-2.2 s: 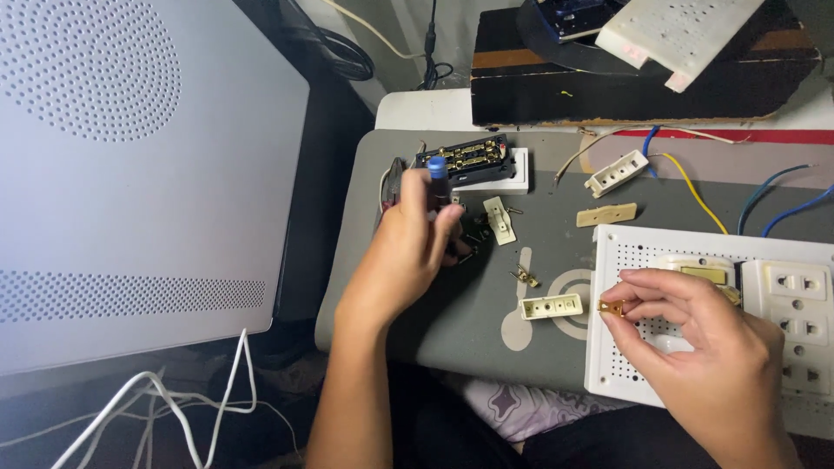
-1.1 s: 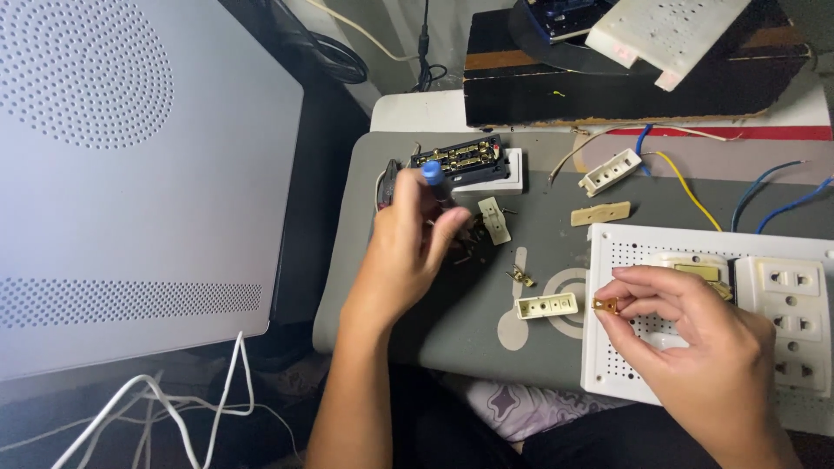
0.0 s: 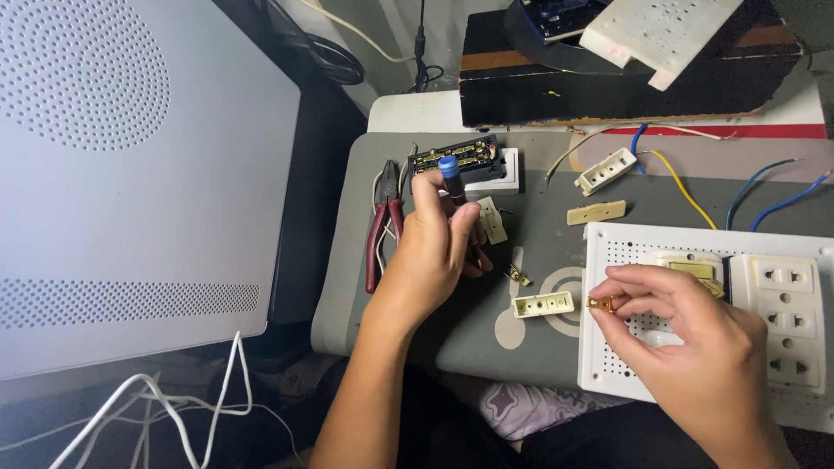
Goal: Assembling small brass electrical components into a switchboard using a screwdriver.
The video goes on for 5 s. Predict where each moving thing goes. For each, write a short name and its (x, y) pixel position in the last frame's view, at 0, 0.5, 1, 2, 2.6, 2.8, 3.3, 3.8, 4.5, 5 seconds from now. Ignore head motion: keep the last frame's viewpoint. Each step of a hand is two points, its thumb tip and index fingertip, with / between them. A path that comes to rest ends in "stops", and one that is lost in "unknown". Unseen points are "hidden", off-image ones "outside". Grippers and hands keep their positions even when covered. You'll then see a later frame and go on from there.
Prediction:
black screwdriver with blue cap: (457, 195) (426, 188) (454, 199) (460, 210) (528, 255) (529, 255) (534, 258) (533, 261) (573, 289) (607, 313)
small brass terminal: (601, 304) (600, 304) (600, 304) (600, 305) (588, 314) (584, 315) stops
left hand: (471, 208)/(460, 192) (443, 199)/(429, 189) (471, 212)/(455, 200) (468, 210)/(458, 201) (526, 256)/(520, 241) (529, 257)/(525, 242) (545, 268)/(525, 255) (548, 270)/(529, 256) (583, 329)/(594, 289) (592, 333)/(604, 306)
right hand: (598, 305)/(616, 274) (598, 304)/(617, 275) (599, 303)/(618, 274) (599, 302)/(616, 276) (590, 314)/(598, 283) (586, 314)/(594, 284) (592, 313)/(595, 286) (593, 314)/(595, 288) (574, 330)/(585, 289) (582, 327)/(581, 286)

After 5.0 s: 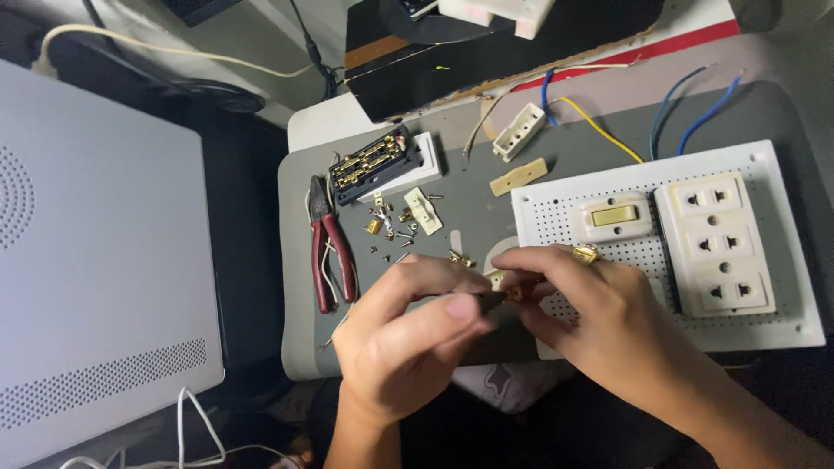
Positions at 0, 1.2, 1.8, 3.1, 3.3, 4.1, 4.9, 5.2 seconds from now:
black screwdriver with blue cap: (485, 301) (489, 299) (481, 298) (372, 307) (407, 251) (452, 300) (401, 243) (426, 269)
small brass terminal: (516, 293) (513, 293) (513, 293) (515, 289) (539, 304) (547, 295) (592, 244) (606, 237)
left hand: (484, 322)/(468, 299) (492, 324)/(467, 300) (483, 313)/(471, 298) (384, 308)/(323, 288) (441, 289)/(479, 278) (523, 306)/(514, 301) (420, 262)/(419, 213) (428, 291)/(417, 272)
right hand: (522, 301)/(505, 262) (512, 301)/(505, 263) (514, 300)/(506, 264) (518, 305)/(516, 262) (537, 318)/(544, 279) (549, 314)/(565, 304) (594, 255)/(615, 251) (607, 247)/(613, 220)

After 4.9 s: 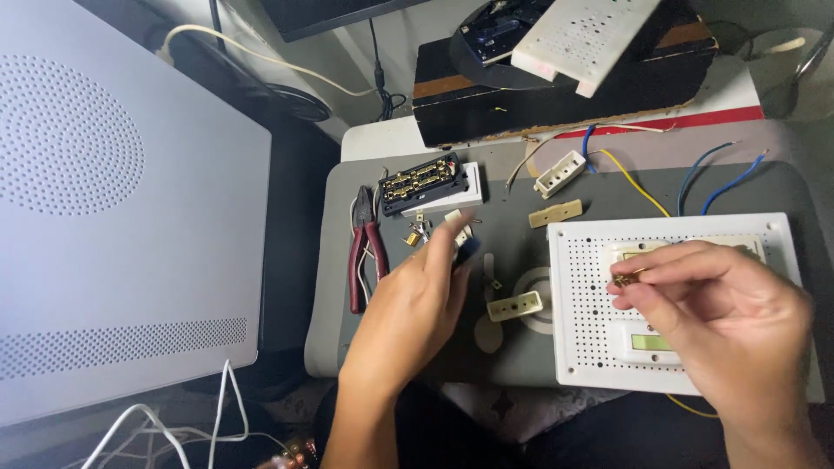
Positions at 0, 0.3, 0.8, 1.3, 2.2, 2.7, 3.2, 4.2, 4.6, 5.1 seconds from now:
black screwdriver with blue cap: (467, 250) (468, 282) (461, 296) (450, 314) stops
small brass terminal: (627, 279) (639, 275) (688, 246) (764, 222) (612, 287) (619, 296) (613, 302) (613, 326) stops
short beige wire: (576, 129) (576, 129) (576, 129) (567, 131) (605, 395) (629, 337) (640, 401) (564, 319) (561, 328) (557, 339)
left hand: (464, 274)/(472, 230) (459, 305)/(451, 286) (492, 210)/(487, 208) (492, 189)/(492, 170) (588, 328)/(582, 321) (553, 311)/(546, 312) (623, 363)/(620, 349) (549, 316)/(553, 308) (561, 323)/(567, 318) (586, 353)/(571, 329)
right hand: (627, 289)/(647, 287) (639, 284)/(647, 261) (684, 253)/(704, 241) (759, 231)/(789, 214) (617, 297)/(626, 271) (627, 309)/(650, 277) (626, 310)/(649, 278) (617, 338)/(662, 293) (611, 342)/(650, 303) (616, 343)/(650, 303)

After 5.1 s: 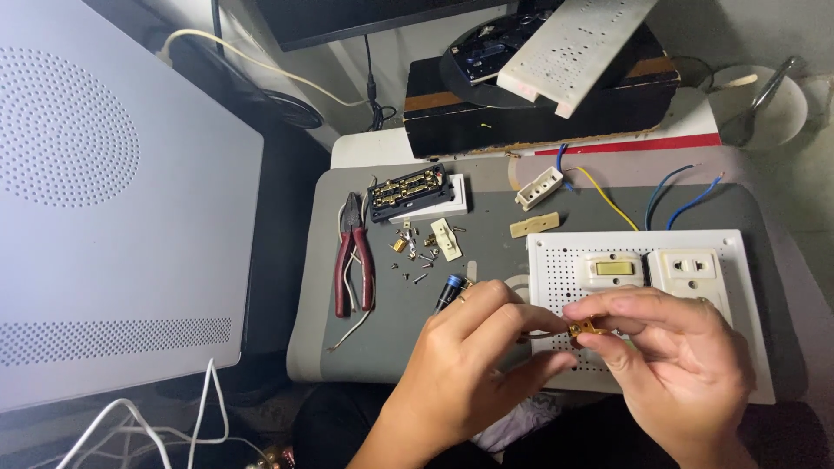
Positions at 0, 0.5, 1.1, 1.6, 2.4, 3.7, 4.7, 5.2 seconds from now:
left hand: (563, 347)/(550, 326) (569, 334)/(556, 322) (555, 338)/(564, 317) (562, 332)/(551, 320) (567, 333)/(560, 321) (560, 335)/(564, 331) (565, 341)/(554, 346) (571, 348)/(562, 344)
right hand: (590, 342)/(621, 304) (584, 347)/(620, 309) (590, 336)/(610, 305) (571, 340)/(589, 336) (581, 316)/(595, 338) (579, 337)/(599, 354) (592, 348)/(607, 351) (593, 351)/(602, 351)

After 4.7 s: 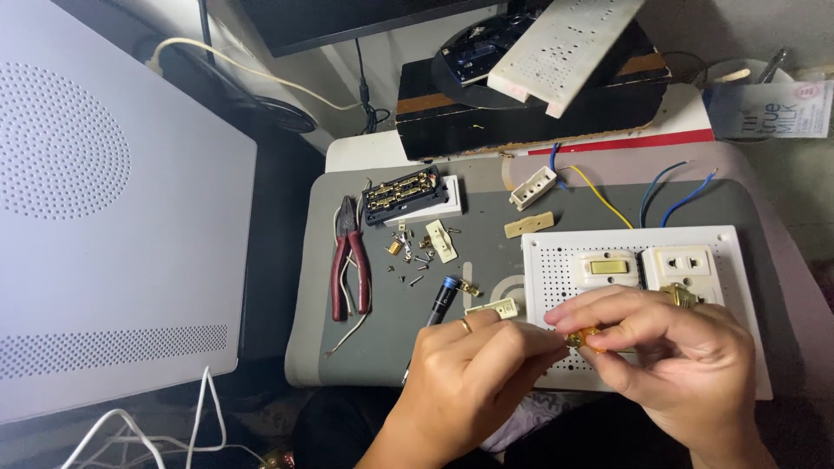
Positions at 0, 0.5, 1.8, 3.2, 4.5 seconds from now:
small brass terminal: (582, 337) (580, 341) (571, 334) (579, 313) (577, 322)
left hand: (555, 341)/(544, 347) (561, 349)/(551, 345) (562, 345)/(538, 346) (546, 331)/(552, 331) (565, 337)/(549, 333)
right hand: (583, 348)/(597, 351) (584, 351)/(592, 351) (577, 338)/(580, 337) (595, 309)/(579, 323) (586, 331)/(587, 329)

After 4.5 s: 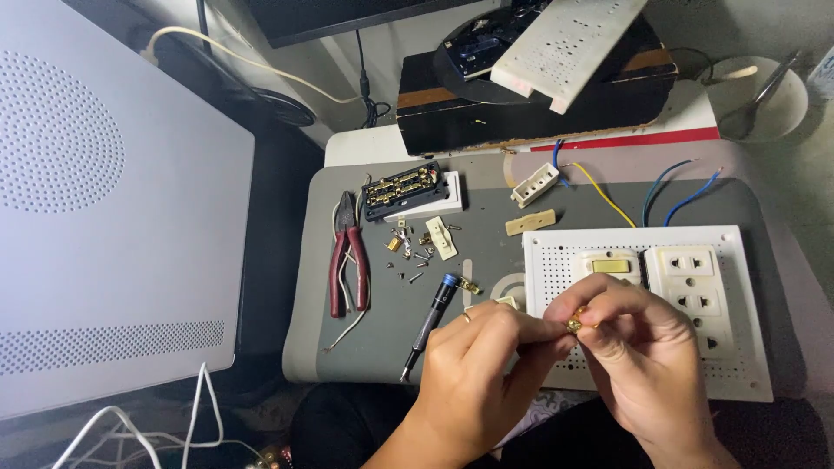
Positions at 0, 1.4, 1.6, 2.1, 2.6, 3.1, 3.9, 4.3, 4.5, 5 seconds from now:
black screwdriver with blue cap: (427, 327) (395, 268) (434, 352) (459, 366) (460, 368) (463, 369) (458, 385) (455, 385) (453, 392) (460, 400)
small brass terminal: (577, 322) (561, 344) (541, 353) (535, 358) (533, 359) (531, 365) (533, 374) stops
short beige wire: hidden (502, 398) (496, 405) (503, 407) (524, 384) (508, 416) (516, 434) (515, 437) (520, 434) (525, 445)
left hand: (566, 337)/(549, 333) (417, 303)/(399, 281) (445, 372)/(328, 324) (479, 390)/(389, 365) (485, 402)/(425, 373) (468, 383)/(422, 366) (479, 405)/(418, 395) (477, 404)/(410, 393) (475, 416)/(423, 405) (444, 422)/(423, 417)
right hand: (586, 331)/(588, 329) (567, 346)/(565, 340) (548, 353)/(551, 347) (537, 358)/(540, 353) (531, 356)/(535, 351) (528, 365)/(524, 362) (529, 374)/(526, 370) (532, 375)/(525, 367) (537, 376)/(528, 367) (533, 383)/(526, 370)

